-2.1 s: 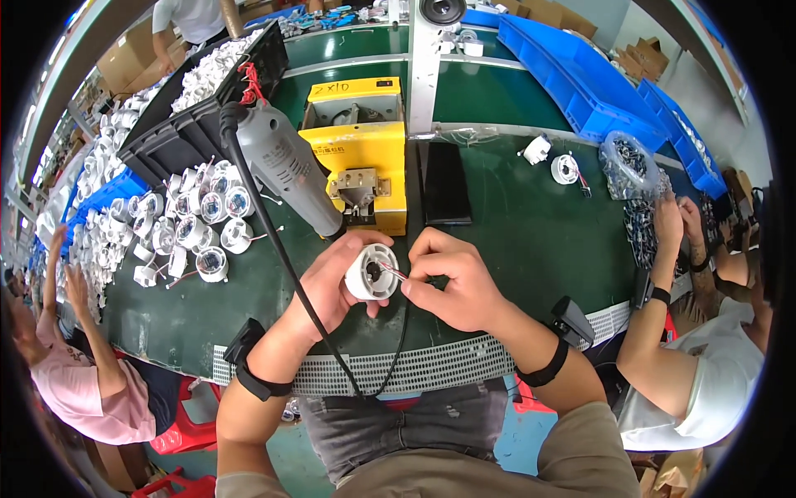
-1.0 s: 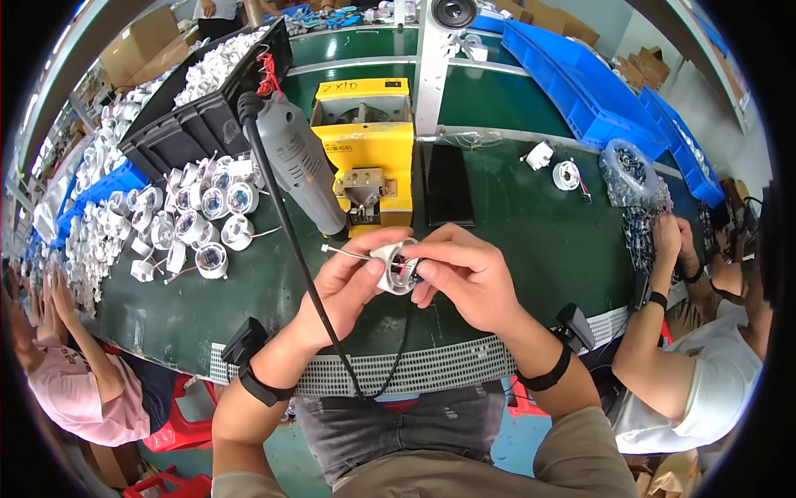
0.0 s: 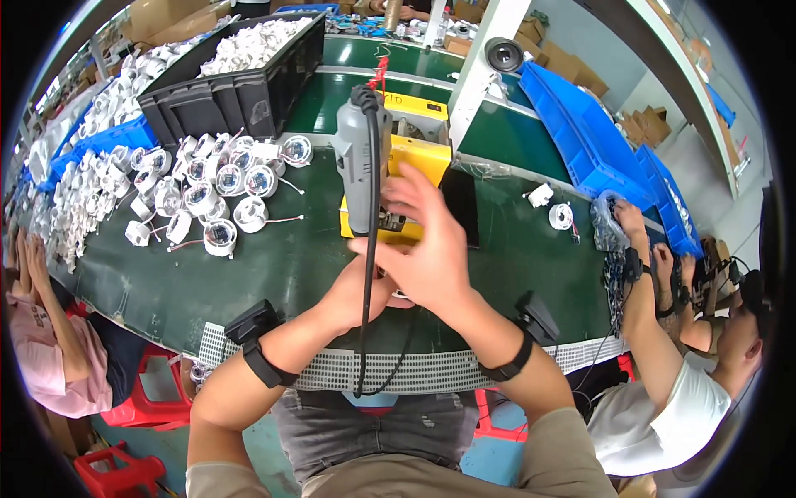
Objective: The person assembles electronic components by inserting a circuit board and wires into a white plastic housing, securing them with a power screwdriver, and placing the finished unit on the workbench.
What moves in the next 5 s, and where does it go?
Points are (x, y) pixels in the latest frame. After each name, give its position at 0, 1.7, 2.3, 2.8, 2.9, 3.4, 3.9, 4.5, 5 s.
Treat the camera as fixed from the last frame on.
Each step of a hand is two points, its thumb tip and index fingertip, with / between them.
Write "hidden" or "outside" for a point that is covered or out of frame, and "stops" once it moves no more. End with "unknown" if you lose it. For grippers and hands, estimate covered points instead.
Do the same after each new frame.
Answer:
gray power screwdriver: (361, 162) (465, 184) (460, 184) (364, 160) stops
white round housing with wires: (398, 291) (394, 262) (396, 261) (248, 189) (236, 176) (229, 180) stops
white round housing with wires: (540, 195) (540, 195) (540, 195) (540, 195) (539, 192) (513, 222) (416, 309) (399, 294) (402, 284)
left hand: (406, 270)/(415, 254) (394, 256)/(401, 248) (396, 256)/(402, 248) (260, 191)/(237, 165) (260, 186)/(237, 165) (435, 292)/(439, 271) (441, 299)/(431, 292) (422, 283)/(421, 276) (405, 256)/(423, 262)
right hand: (365, 239)/(404, 171) (423, 201)/(439, 169) (419, 204)/(431, 173) (517, 183)/(541, 168) (529, 196)/(555, 176) (497, 229)/(530, 199) (439, 300)/(437, 256) (433, 281)/(430, 273) (437, 266)/(424, 259)

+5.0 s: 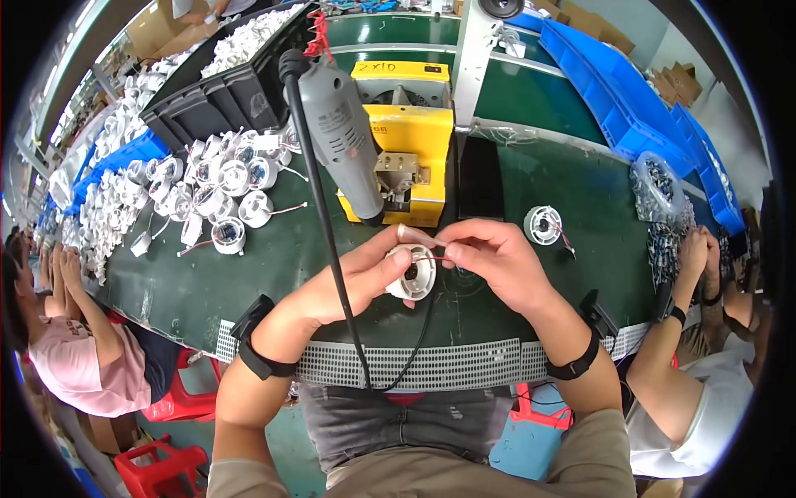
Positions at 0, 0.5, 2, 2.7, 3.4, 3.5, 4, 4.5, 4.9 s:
gray power screwdriver: (341, 139) (341, 139) (341, 139) (341, 139) (440, 83) (435, 80) (399, 85) (389, 154) (358, 178)
white round housing with wires: (410, 271) (406, 258) (422, 258) (421, 255) (414, 255) (415, 255) (415, 250) stops
left hand: (407, 242)/(435, 244) (385, 213)/(427, 235) (408, 251)/(429, 205) (422, 252)/(429, 227) (413, 247)/(423, 239) (414, 246)/(423, 238) (410, 244)/(419, 234) stops
right hand: (450, 249)/(436, 241) (443, 252)/(448, 253) (434, 270)/(441, 248) (429, 222)/(442, 198) (424, 93)/(452, 64) (422, 90)/(448, 64) (411, 93)/(433, 69) (430, 161)/(449, 128) (424, 169)/(440, 134)

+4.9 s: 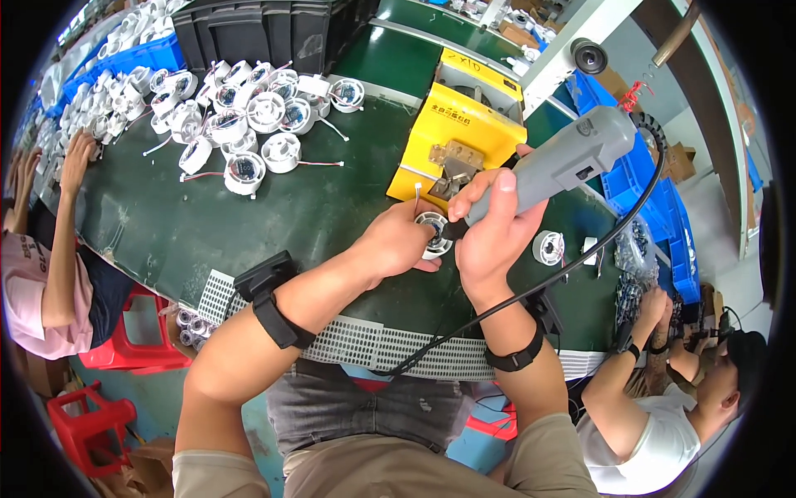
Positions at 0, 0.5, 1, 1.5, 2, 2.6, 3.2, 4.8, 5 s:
gray power screwdriver: (547, 171) (529, 182) (466, 125) stops
white round housing with wires: (549, 248) (549, 248) (543, 245) (508, 236) (491, 237) (467, 239) (483, 252) (466, 244) (465, 245)
left hand: (433, 227)/(440, 223) (443, 231)/(453, 214) (357, 201)/(346, 188) (506, 210)/(514, 220) (484, 231)/(506, 214) (456, 208)/(471, 212) (493, 234)/(503, 220) (470, 248)/(479, 211) (468, 248)/(477, 215)
right hand: (508, 171)/(516, 145) (493, 177)/(484, 171) (531, 241)/(552, 218) (504, 239)/(517, 195) (523, 228)/(506, 216) (480, 255)/(476, 255) (496, 243)/(490, 245) (471, 252)/(477, 227) (484, 237)/(488, 215)

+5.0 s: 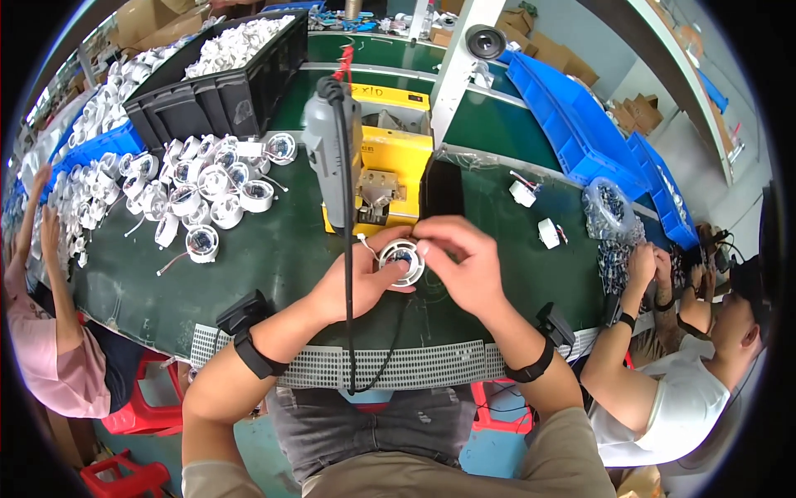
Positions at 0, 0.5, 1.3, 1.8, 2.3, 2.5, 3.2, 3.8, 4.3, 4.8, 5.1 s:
gray power screwdriver: (333, 152) (412, 125) (421, 122) (435, 175) (427, 182) (428, 180) (292, 150) stops
white round housing with wires: (402, 263) (392, 260) (384, 257) (380, 256) (382, 257) (370, 259) (300, 249) (237, 240) stops
white round housing with wires: (522, 193) (522, 193) (522, 193) (522, 193) (522, 193) (522, 193) (522, 193) (476, 189) (508, 157) (386, 289) (389, 269)
left hand: (409, 264)/(415, 231) (397, 253)/(411, 237) (387, 248)/(399, 240) (383, 247)/(393, 240) (384, 246)/(398, 240) (374, 249)/(385, 248) (268, 176)/(256, 170) (331, 249)/(324, 246) (400, 305)/(391, 299) (421, 255)/(432, 238) (420, 278)/(422, 229)
right hand: (421, 250)/(419, 229) (370, 148)/(401, 111) (403, 127)/(418, 107) (414, 182)/(430, 152) (403, 196)/(416, 165) (397, 208)/(400, 170) (509, 204)/(515, 186) (499, 186)/(512, 181) (511, 164)/(518, 142) (437, 270)/(432, 238) (442, 241)/(436, 237)

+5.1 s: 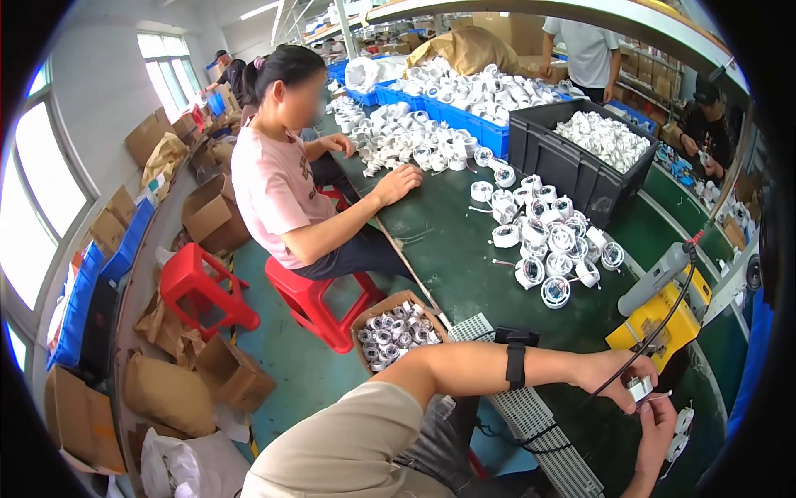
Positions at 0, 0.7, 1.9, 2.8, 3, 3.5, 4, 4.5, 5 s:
gray power screwdriver: (654, 279) (654, 279) (654, 279) (654, 279) (654, 279) (654, 279) (658, 278) (729, 328) (723, 316)
white round housing with wires: (639, 388) (661, 358) (628, 372) (667, 382) (668, 379) (661, 368) (650, 360) (640, 346) (637, 348)
left hand: (626, 414)/(652, 385) (647, 373)/(653, 383) (649, 350)/(658, 352) (638, 378)/(657, 375) (639, 375)/(661, 363) (625, 391)/(641, 380) (620, 392)/(633, 388) (620, 377)/(626, 375) (617, 375)/(621, 376)
right hand: (649, 403)/(649, 398) (653, 402)/(648, 402) (650, 400)/(657, 390) (628, 402)/(638, 395) (628, 397)/(648, 379) (656, 359)/(678, 338) (628, 303)/(668, 268) (733, 327)/(734, 306) (716, 316)/(709, 300)

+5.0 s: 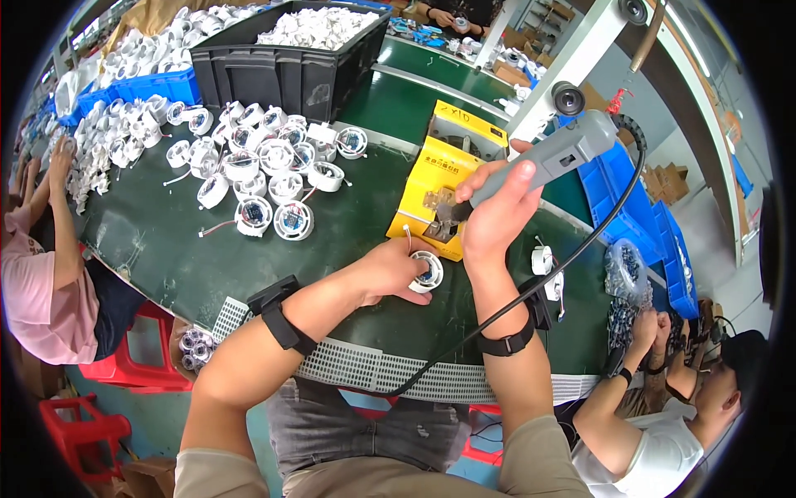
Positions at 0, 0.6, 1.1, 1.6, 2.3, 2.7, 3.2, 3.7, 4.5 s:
gray power screwdriver: (547, 159) (538, 158) (546, 210) (526, 212) (519, 213) (385, 147) stops
white round housing with wires: (424, 271) (426, 271) (424, 268) (423, 270) (427, 269) (297, 168) hidden hidden hidden
white round housing with wires: (553, 285) (553, 285) (553, 285) (553, 285) (553, 285) (531, 295) (489, 311) (453, 279) (449, 276)
left hand: (429, 263)/(436, 259) (431, 264)/(437, 260) (430, 260)/(436, 256) (431, 265)/(435, 257) (434, 264)/(440, 256) (304, 180)/(297, 151) (455, 285)/(449, 297) (447, 262)/(459, 253) (447, 254)/(454, 243)
right hand: (534, 162)/(511, 145) (527, 158)/(506, 145) (542, 215)/(507, 188) (519, 219)/(491, 192) (510, 234)/(480, 199) (521, 249)/(551, 232) (469, 328)/(492, 286) (475, 286)/(471, 275) (466, 296)/(473, 295)

